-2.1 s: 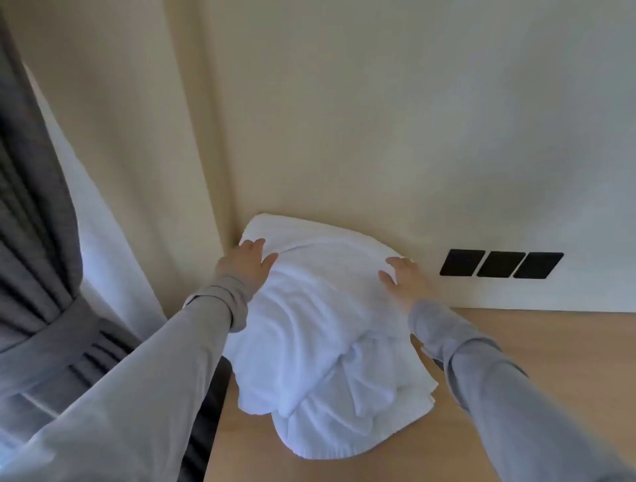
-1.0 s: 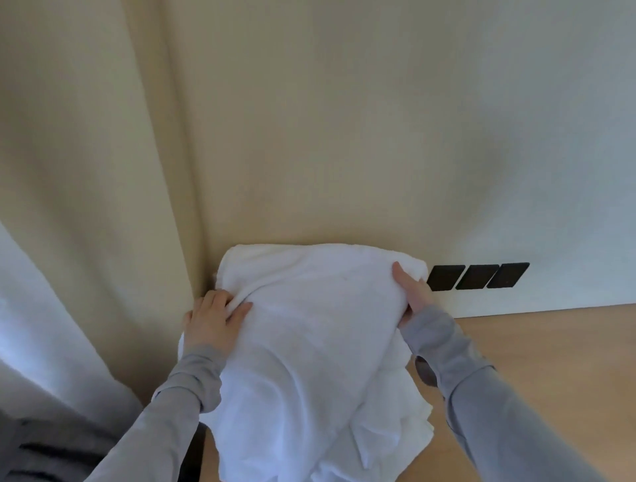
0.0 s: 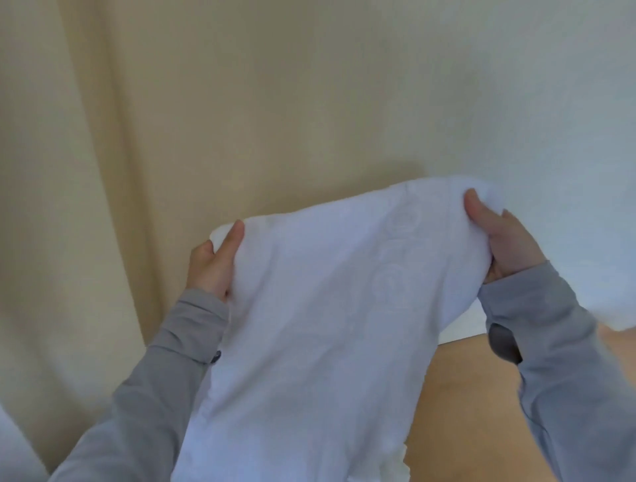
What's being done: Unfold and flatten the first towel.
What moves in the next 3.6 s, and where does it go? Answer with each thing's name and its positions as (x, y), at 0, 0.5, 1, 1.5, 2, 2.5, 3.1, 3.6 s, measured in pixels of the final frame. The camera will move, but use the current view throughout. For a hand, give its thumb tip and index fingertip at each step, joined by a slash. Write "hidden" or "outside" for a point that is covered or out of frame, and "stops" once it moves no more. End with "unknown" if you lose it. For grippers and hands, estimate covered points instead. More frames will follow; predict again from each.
white hotel towel: (333, 328) (453, 338) outside outside (573, 395) (567, 402) (569, 387) (569, 417)
left hand: (241, 223)/(239, 238) (344, 195)/(326, 223) (607, 230)/(585, 285) (594, 280)/(554, 296) (526, 329)/(492, 321) (531, 450)/(507, 472) (520, 413)/(508, 431) (489, 438)/(472, 458)
right hand: (467, 188)/(441, 192) (582, 240)/(565, 243) outside outside (635, 376)/(634, 383) outside/(611, 400) (624, 363)/(620, 358) outside

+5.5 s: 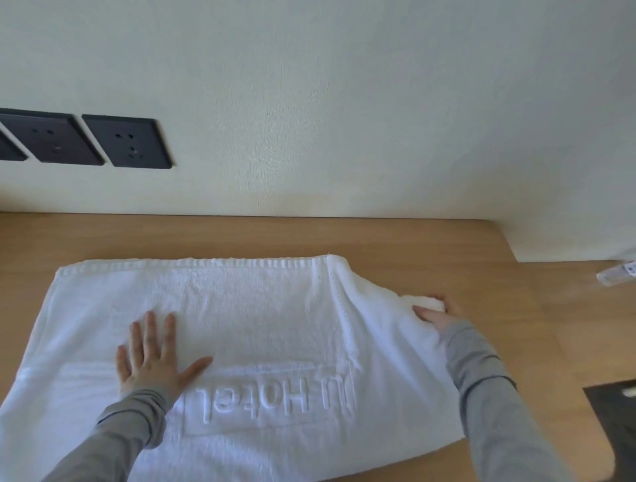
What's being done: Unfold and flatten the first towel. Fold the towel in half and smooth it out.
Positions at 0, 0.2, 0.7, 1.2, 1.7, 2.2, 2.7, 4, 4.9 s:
white hotel towel: (243, 363) (244, 360) (246, 358) (243, 354) (257, 357) (220, 349) (180, 335) (176, 375) (161, 369)
left hand: (210, 353)/(163, 312) (209, 354)/(164, 313) (209, 353)/(166, 311) (207, 352)/(165, 311) (148, 364)/(127, 329) (48, 395)/(45, 361) (58, 364)/(56, 341) (7, 473)/outside outside
right hand: (412, 308)/(421, 296) (435, 292)/(453, 260) (315, 337)/(304, 311) (412, 275)/(430, 258) (307, 332)/(313, 313) (146, 286)/(141, 269) (81, 272)/(72, 271) (67, 267)/(94, 261) (57, 262)/(74, 252)

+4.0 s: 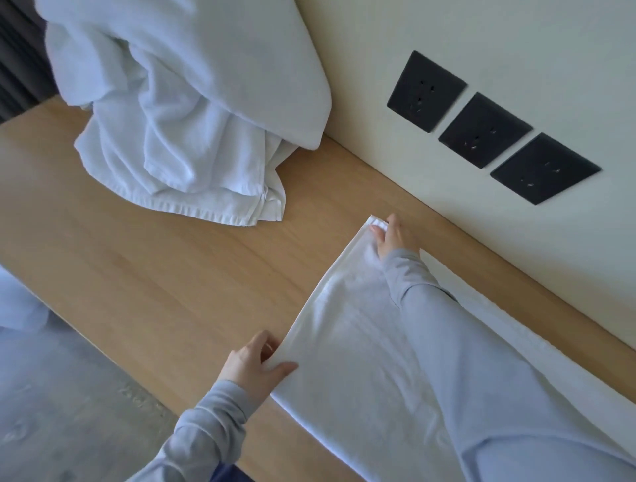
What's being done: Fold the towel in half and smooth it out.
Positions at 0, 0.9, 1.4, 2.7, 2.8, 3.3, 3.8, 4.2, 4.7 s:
white hotel towel: (447, 398) (432, 378) (440, 377) (471, 416) (473, 415) (490, 416) (484, 416) (470, 408) (466, 410)
left hand: (293, 362)/(278, 357) (264, 352)/(269, 343) (326, 357)/(311, 318) (326, 354)/(311, 311) (325, 353)/(312, 312) (333, 358)/(312, 310) (418, 403)/(402, 364) (421, 405)/(402, 359) (415, 407)/(405, 360)
right hand: (375, 224)/(388, 230) (374, 217)/(383, 214) (346, 282)/(334, 258) (349, 344)/(366, 307) (304, 385)/(319, 343) (530, 360)/(543, 340) (418, 429)/(421, 394) outside/(600, 474) (421, 474)/(439, 433)

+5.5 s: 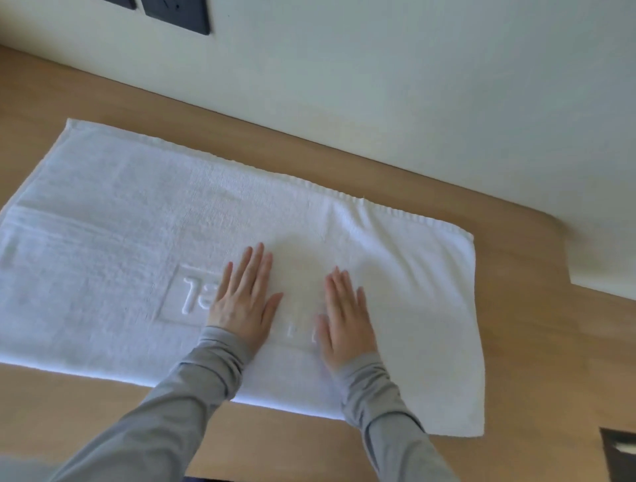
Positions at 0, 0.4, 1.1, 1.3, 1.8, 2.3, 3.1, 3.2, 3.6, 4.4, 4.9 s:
white hotel towel: (243, 278) (259, 280) (262, 284) (261, 284) (270, 282) (266, 283) (274, 291) (275, 290) (290, 289) (303, 287) (350, 301)
left hand: (278, 286)/(263, 255) (295, 286)/(281, 257) (295, 287)/(279, 254) (295, 286)/(280, 254) (297, 286)/(281, 254) (298, 288)/(282, 255) (389, 332)/(368, 301) (389, 333)/(368, 299) (392, 346)/(364, 322) (468, 408)/(464, 416) (441, 418)/(425, 428)
right hand: (321, 309)/(330, 274) (391, 250)/(391, 223) (432, 251)/(437, 227) (465, 245)/(483, 228) (452, 361)/(457, 336) (448, 380)/(455, 353) (444, 259)/(447, 232) (455, 253)/(454, 226) (455, 233)/(449, 218) (453, 231)/(455, 221) (455, 176)/(459, 175)

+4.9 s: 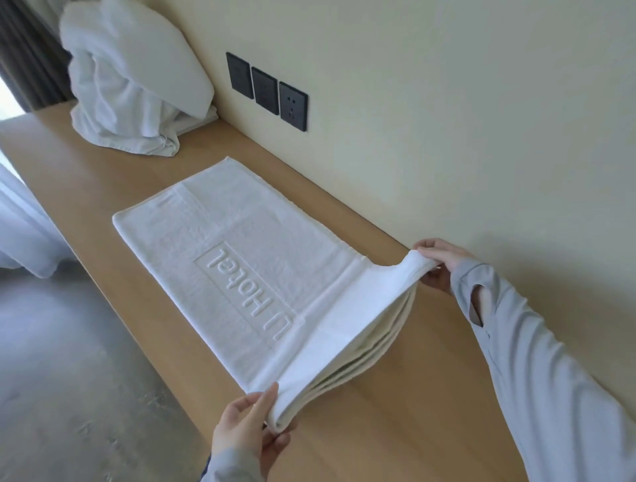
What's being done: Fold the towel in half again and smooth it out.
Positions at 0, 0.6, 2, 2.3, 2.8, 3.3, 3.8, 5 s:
white hotel towel: (273, 278) (201, 221) (194, 209) (195, 212) (196, 216) (196, 215) (195, 209) (199, 218)
left hand: (280, 386)/(270, 393) (136, 256)/(138, 256) (121, 197)/(126, 207) (132, 183)/(133, 209) (138, 206)/(128, 205) (125, 185)/(120, 214) (156, 191)/(162, 195) (194, 229)/(197, 219)
right hand: (415, 252)/(414, 250) (284, 163)/(276, 147) (217, 158)/(207, 153) (206, 169)/(208, 168) (201, 163)/(204, 161) (224, 156)/(227, 152) (161, 193)/(160, 182) (198, 236)/(205, 226)

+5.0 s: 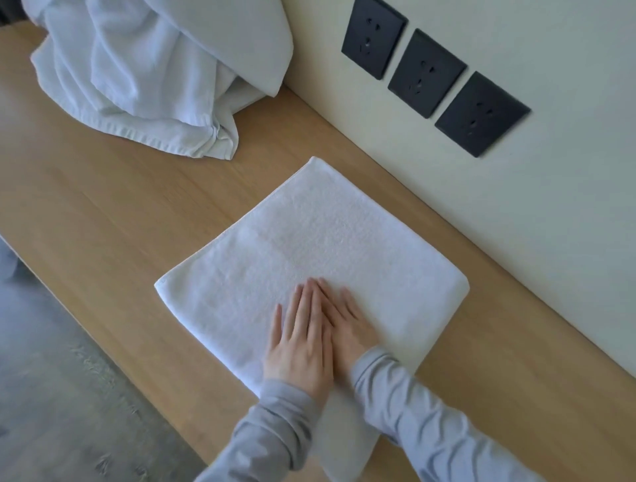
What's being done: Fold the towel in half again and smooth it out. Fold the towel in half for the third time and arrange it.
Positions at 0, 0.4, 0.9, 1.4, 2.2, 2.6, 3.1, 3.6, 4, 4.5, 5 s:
white hotel towel: (313, 293) (314, 299) (313, 299) (316, 302) (356, 326) (380, 370) (389, 367) (388, 368) (408, 367) (453, 321) (424, 295)
left hand: (325, 328)/(311, 295) (334, 348)/(305, 310) (383, 417)/(360, 360) (245, 317)/(205, 306) (278, 272)/(259, 269) (338, 265)/(318, 244) (347, 337)/(340, 299) (268, 454)/(308, 367) (289, 395)/(301, 356) (407, 227)/(389, 220) (394, 207)/(366, 201)
right hand: (317, 326)/(312, 295) (429, 289)/(437, 256) (429, 295)/(434, 262) (396, 235)/(411, 223) (443, 291)/(465, 302) (469, 416)/(492, 443) (446, 403)/(463, 372) outside/(424, 463) outside/(466, 474) (573, 355)/(573, 364) (533, 305)/(529, 320)

